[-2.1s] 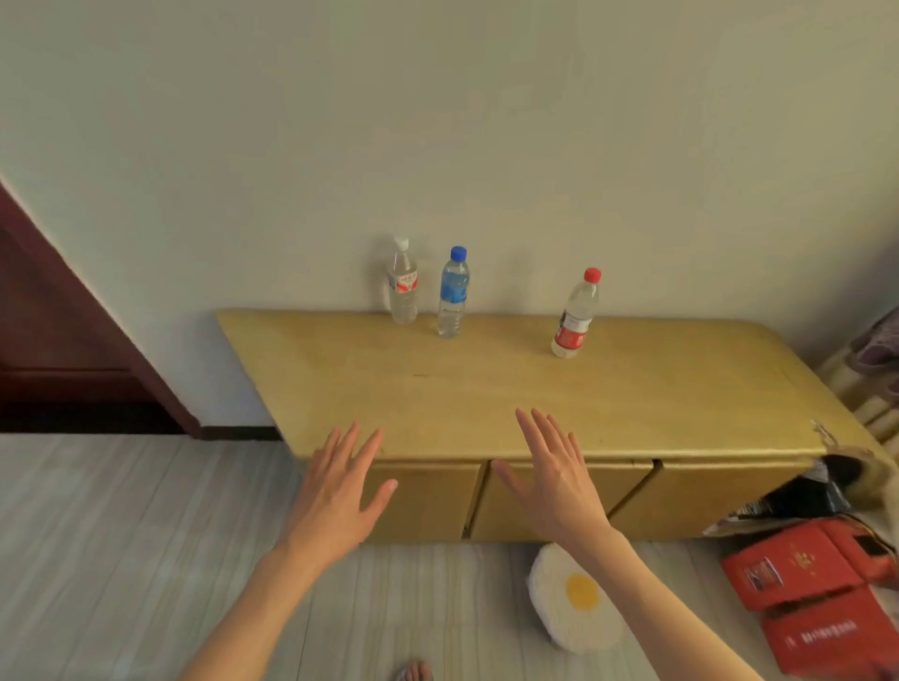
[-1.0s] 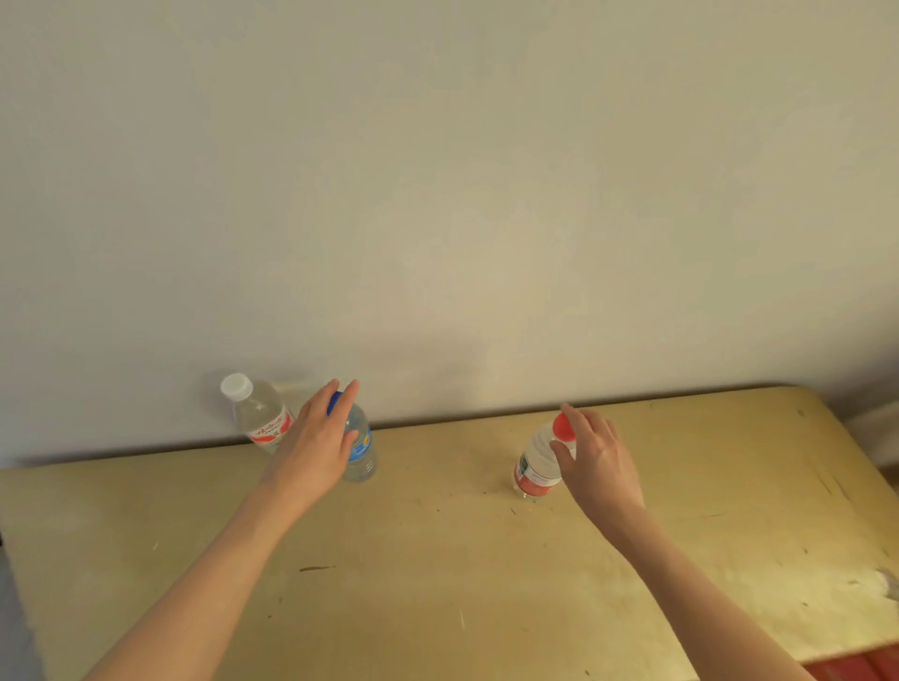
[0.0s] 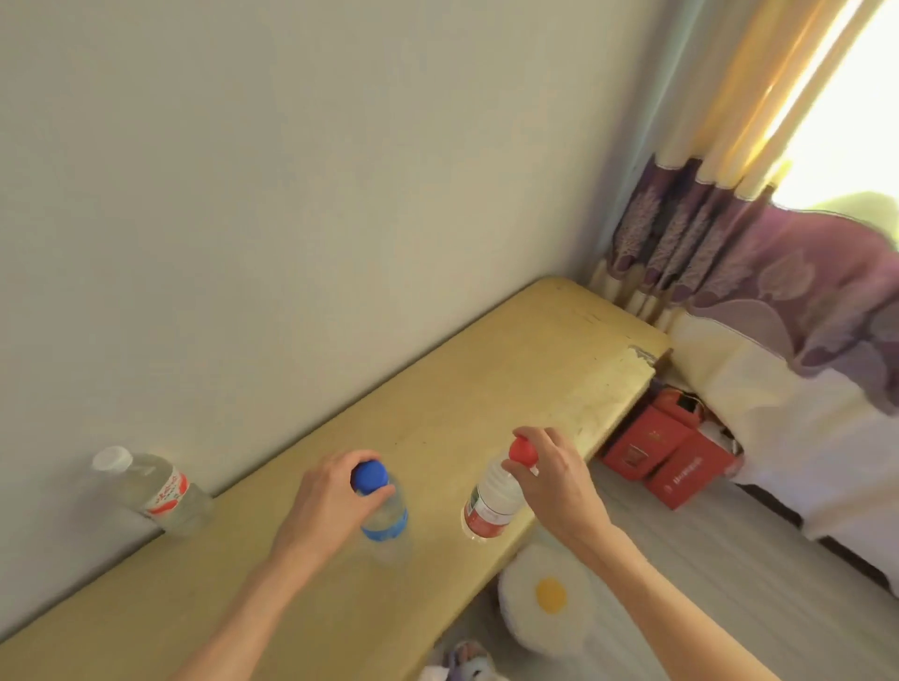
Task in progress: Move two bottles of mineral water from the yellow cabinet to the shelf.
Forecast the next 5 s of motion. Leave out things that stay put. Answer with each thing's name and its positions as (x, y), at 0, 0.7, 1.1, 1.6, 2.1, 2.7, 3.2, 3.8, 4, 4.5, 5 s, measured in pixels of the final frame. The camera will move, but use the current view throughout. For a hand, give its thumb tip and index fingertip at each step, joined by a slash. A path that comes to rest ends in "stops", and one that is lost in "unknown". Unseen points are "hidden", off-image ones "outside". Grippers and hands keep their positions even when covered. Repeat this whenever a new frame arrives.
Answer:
blue-capped water bottle: (382, 514) outside hidden hidden hidden hidden hidden hidden hidden hidden hidden
red-capped water bottle: (496, 493) outside hidden hidden hidden hidden hidden hidden hidden hidden hidden
left hand: (389, 485)/(386, 461) outside unknown
right hand: (505, 453)/(512, 421) outside unknown

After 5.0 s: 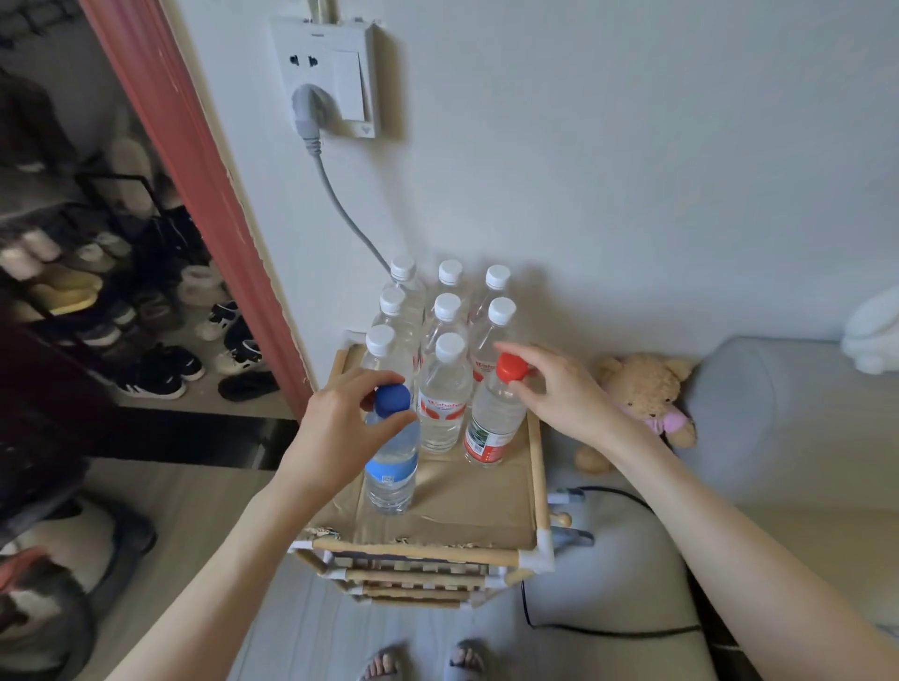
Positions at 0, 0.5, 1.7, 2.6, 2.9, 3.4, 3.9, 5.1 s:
blue-capped water bottle: (392, 454) (396, 449) (388, 446) (384, 433) stops
left hand: (411, 413)/(405, 380) (411, 405)/(405, 371) (379, 405)/(407, 361) (409, 395)/(369, 374) (377, 404)/(396, 362) (405, 398)/(377, 374) (416, 482)/(374, 431) (399, 470)/(365, 427)
right hand: (508, 382)/(492, 343) (508, 377)/(503, 338) (506, 364)/(511, 335) (502, 359)/(501, 332) (499, 374)/(513, 327) (508, 385)/(518, 358) (476, 431)/(493, 398) (472, 426)/(500, 394)

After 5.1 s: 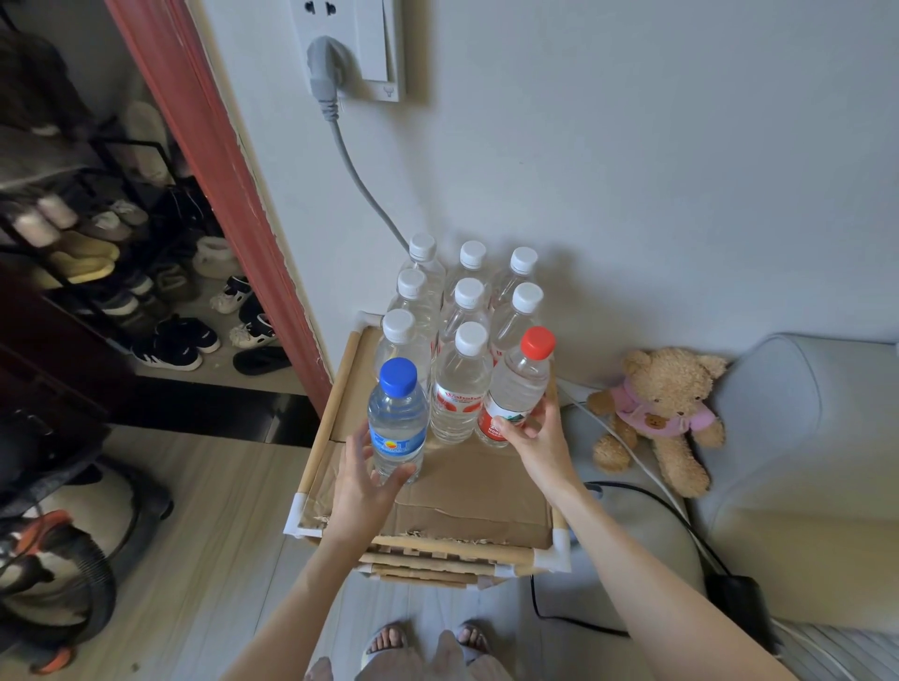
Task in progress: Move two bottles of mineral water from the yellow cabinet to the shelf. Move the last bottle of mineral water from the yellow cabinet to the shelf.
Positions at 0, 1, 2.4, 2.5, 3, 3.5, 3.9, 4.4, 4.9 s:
right hand: (491, 420)/(522, 388) (498, 431)/(521, 408) unknown

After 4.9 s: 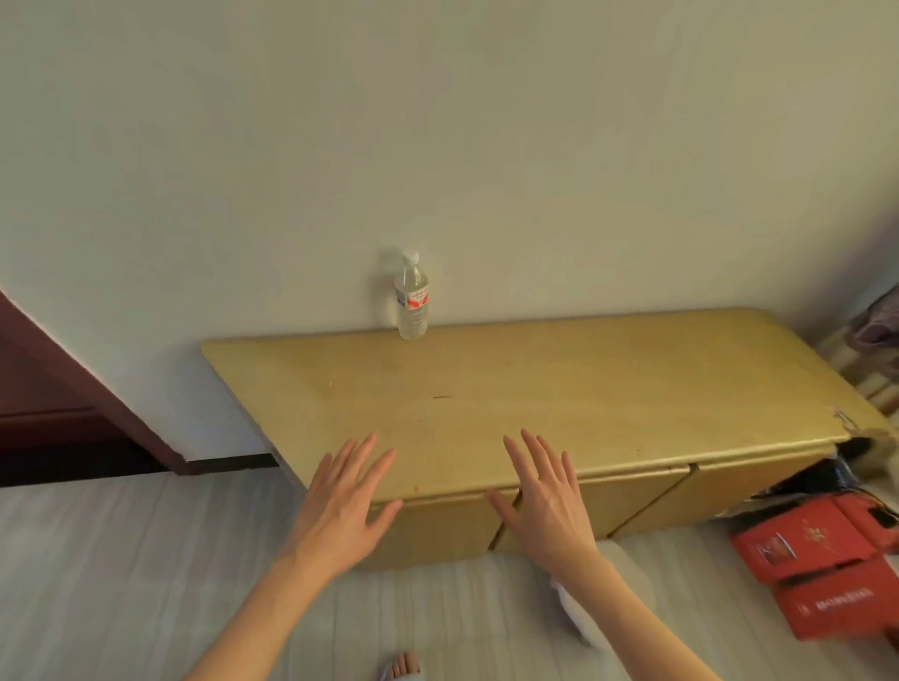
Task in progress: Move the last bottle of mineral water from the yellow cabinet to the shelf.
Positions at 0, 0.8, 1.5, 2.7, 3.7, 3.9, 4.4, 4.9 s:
white-capped water bottle: (412, 298) (412, 298) (423, 324) hidden hidden hidden hidden hidden
left hand: (399, 497)/(390, 454) (410, 288)/(414, 255) (431, 320)/(438, 304) unknown
right hand: (486, 485)/(506, 431) (489, 400)/(491, 366) (502, 396)/(509, 367) unknown

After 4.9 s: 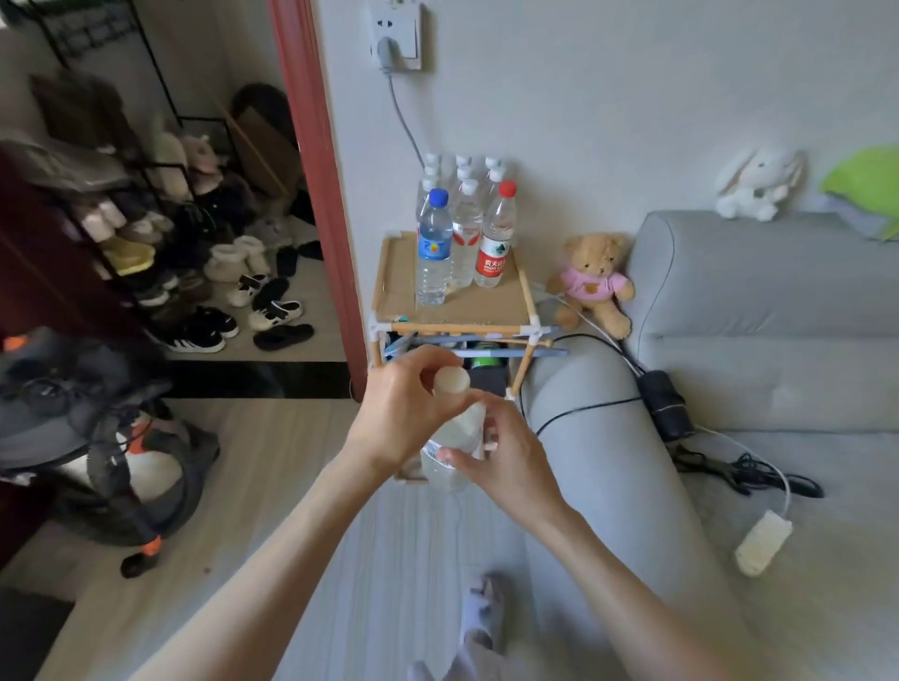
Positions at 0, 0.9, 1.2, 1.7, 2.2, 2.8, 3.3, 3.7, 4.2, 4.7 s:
white-capped water bottle: (452, 435) (476, 252) (473, 248) (465, 233) (469, 230) (471, 232) (473, 231) (469, 232) (466, 230) (468, 254)
left hand: (479, 391)/(463, 370) (418, 312)/(417, 306) (420, 309)/(410, 322) (427, 303)/(416, 301) stops
right hand: (437, 450)/(464, 396) (473, 260)/(483, 235) (471, 256)/(479, 231) (473, 232)/(480, 200) (472, 219)/(472, 194) (477, 217)/(474, 203) (474, 219)/(482, 205) (473, 219)/(475, 201) (469, 218)/(471, 200) (464, 274)/(477, 259)

